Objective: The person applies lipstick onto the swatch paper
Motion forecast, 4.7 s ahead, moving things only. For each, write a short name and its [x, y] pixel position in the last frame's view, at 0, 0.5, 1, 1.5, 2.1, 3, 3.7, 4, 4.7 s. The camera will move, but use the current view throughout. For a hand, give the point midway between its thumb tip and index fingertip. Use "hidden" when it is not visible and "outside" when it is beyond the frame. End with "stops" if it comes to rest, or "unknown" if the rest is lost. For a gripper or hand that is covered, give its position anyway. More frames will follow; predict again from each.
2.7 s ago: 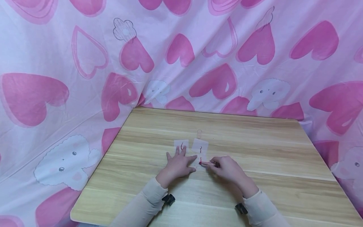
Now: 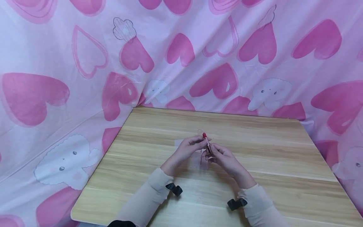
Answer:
left hand: [210, 142] [212, 142] [213, 143] [214, 148] [213, 149] [213, 145] [212, 143] stops

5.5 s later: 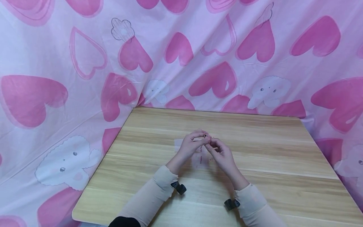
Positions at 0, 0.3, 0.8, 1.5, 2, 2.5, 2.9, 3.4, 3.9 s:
red lipstick in metallic tube: [207, 142] [207, 142] [207, 142] [214, 139] [213, 139] [212, 140] [212, 140] [212, 141] [210, 144]
clear plastic lipstick cap: [199, 132] [199, 132] [199, 132] [199, 132] [200, 132] [205, 128] [209, 129] [211, 135] [211, 139]
left hand: [211, 138] [211, 139] [210, 141] [197, 133] [202, 130] [206, 122] [211, 125] [215, 133] [215, 138]
right hand: [207, 144] [206, 144] [206, 146] [214, 143] [213, 143] [212, 143] [211, 144] [211, 144] [209, 147]

